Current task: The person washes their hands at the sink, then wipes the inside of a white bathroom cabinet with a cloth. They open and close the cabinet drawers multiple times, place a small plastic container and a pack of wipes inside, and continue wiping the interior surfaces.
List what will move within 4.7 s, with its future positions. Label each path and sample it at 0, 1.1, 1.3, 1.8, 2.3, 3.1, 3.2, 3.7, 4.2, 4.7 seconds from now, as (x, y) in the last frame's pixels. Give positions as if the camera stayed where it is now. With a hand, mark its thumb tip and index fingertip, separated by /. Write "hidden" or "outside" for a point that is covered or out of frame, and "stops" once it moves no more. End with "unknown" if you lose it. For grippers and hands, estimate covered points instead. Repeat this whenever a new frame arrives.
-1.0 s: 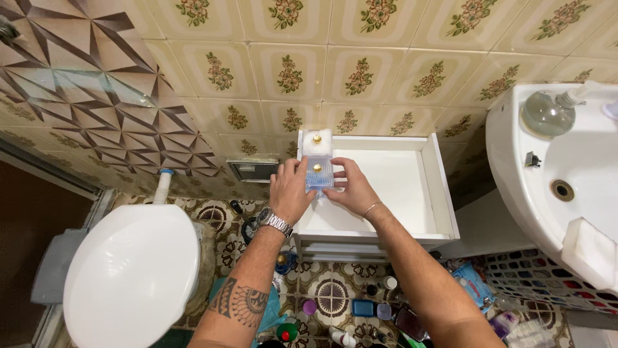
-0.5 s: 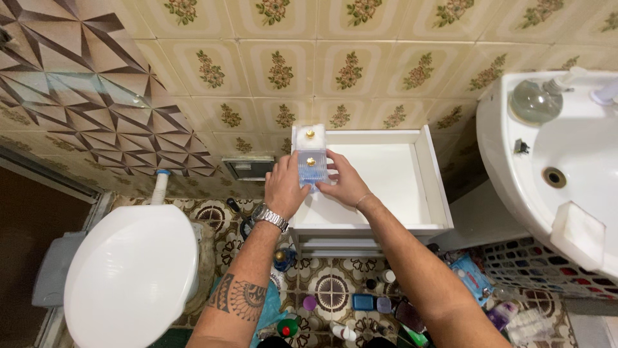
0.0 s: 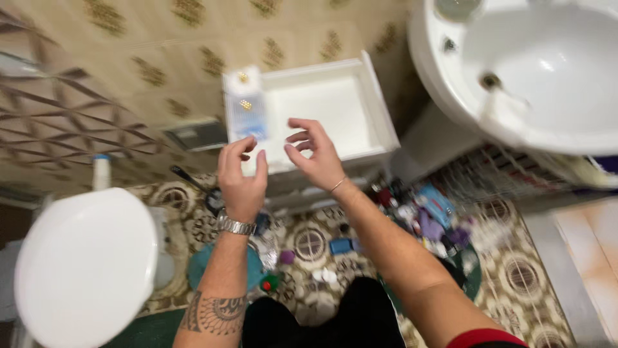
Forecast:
blue Huggies wipes pack: (435, 205) (435, 205) (435, 205) (432, 210) (459, 209) (364, 235) (355, 227) (318, 165) (282, 143) (276, 144)
left hand: (264, 154)/(253, 140) (420, 255)/(416, 254) (425, 257)/(422, 256) (407, 262)/(403, 262) (412, 259)/(408, 256) (343, 229)/(338, 215) (328, 222)/(325, 208) (280, 171)/(281, 160) (254, 152)/(241, 141) (263, 162)/(257, 160)
right hand: (289, 150)/(293, 124) (455, 228)/(455, 230) (445, 219)/(446, 224) (436, 210)/(440, 221) (461, 217)/(464, 212) (394, 223)/(380, 222) (387, 214)/(372, 212) (346, 160)/(342, 155) (300, 130)/(303, 137) (294, 131)/(300, 141)

